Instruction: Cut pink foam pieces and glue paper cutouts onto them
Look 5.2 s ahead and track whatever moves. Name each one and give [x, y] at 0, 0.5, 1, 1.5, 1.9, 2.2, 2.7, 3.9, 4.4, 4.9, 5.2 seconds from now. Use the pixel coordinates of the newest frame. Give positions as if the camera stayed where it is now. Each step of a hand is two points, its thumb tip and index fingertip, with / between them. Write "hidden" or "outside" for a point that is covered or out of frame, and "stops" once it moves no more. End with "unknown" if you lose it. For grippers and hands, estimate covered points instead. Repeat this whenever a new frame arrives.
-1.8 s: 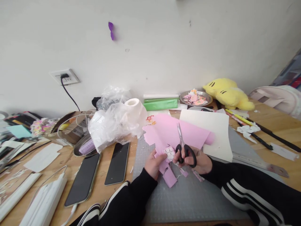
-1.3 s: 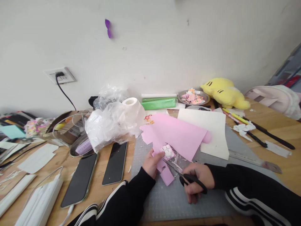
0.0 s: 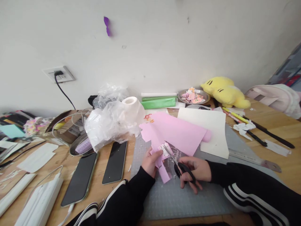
black-handled scissors: [175, 161] [176, 162] [180, 169] [182, 171] [182, 162] [181, 165] [188, 177] [183, 170] [188, 176] [186, 168] [183, 167]
right hand: [180, 179]/[181, 172] [178, 175]/[180, 168] [180, 172]/[190, 184] [190, 169]/[198, 189] [189, 159]/[194, 181] [183, 162]/[192, 181] [191, 173]/[202, 190] [184, 167]/[196, 184] [190, 175]/[203, 189] [187, 166]/[199, 183] [184, 165]/[196, 182]

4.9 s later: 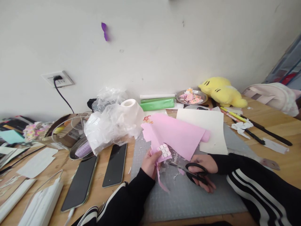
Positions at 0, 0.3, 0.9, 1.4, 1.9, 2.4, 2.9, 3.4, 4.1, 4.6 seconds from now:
black-handled scissors: [185, 169] [182, 168] [183, 170] [185, 171] [182, 158] [184, 142] [185, 145] [192, 137] [189, 140] [188, 141]
pink foam piece with white patterned cutout: [158, 147] [158, 147] [158, 148] [158, 147] [158, 147] [159, 148] [165, 153] [172, 148] [172, 154] [169, 150]
left hand: [163, 150]/[159, 153] [164, 151]/[161, 152] [166, 152]/[162, 149] [164, 151]/[162, 147] [165, 152]/[164, 149] [167, 154]/[164, 146] [172, 159]/[171, 151] [180, 170]/[180, 167] [179, 170]/[178, 160] [173, 159]/[177, 159]
right hand: [186, 166]/[199, 183] [184, 166]/[195, 183] [185, 167]/[196, 184] [188, 169]/[198, 188] [191, 161]/[188, 177] [184, 153]/[181, 153] [176, 157]/[179, 152] [183, 142]/[185, 141] [180, 147]/[183, 145] [179, 149]/[181, 147]

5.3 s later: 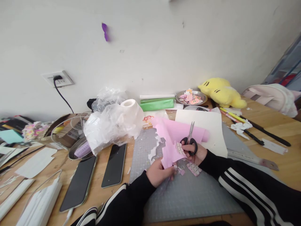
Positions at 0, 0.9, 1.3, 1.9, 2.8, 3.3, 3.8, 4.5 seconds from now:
black-handled scissors: [189, 140] [187, 143] [187, 145] [187, 144] [192, 140] [186, 143] [184, 147] [184, 147]
pink foam piece with white patterned cutout: [170, 149] [168, 150] [168, 152] [165, 149] [173, 148] [171, 150] [166, 148] [164, 149]
left hand: [179, 168]/[175, 169] [180, 175]/[177, 164] [177, 164]/[177, 168] [171, 158]/[167, 170] [179, 167]/[180, 161] [179, 166]/[181, 157] [166, 153]/[174, 163] [173, 158]/[174, 162]
right hand: [180, 147]/[182, 145] [178, 151]/[182, 148] [177, 154]/[182, 150] [177, 155]/[181, 150] [182, 147]/[184, 145] [177, 156]/[181, 153] stops

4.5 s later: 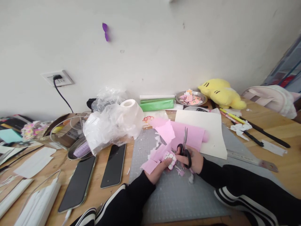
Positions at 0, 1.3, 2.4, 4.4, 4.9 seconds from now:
left hand: [172, 159]/[173, 163] [169, 158]/[170, 153] [167, 155]/[171, 161] [170, 151]/[172, 148] unknown
right hand: [174, 158]/[179, 154] [174, 165]/[178, 160] [176, 160]/[179, 157] [172, 155]/[175, 152] unknown

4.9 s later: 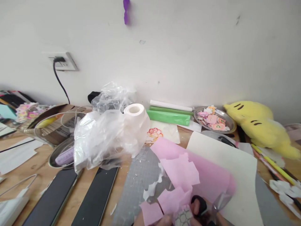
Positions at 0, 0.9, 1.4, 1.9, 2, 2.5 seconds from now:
black-handled scissors: [196, 209] [198, 211] [199, 210] [197, 213] [198, 215] [210, 210]

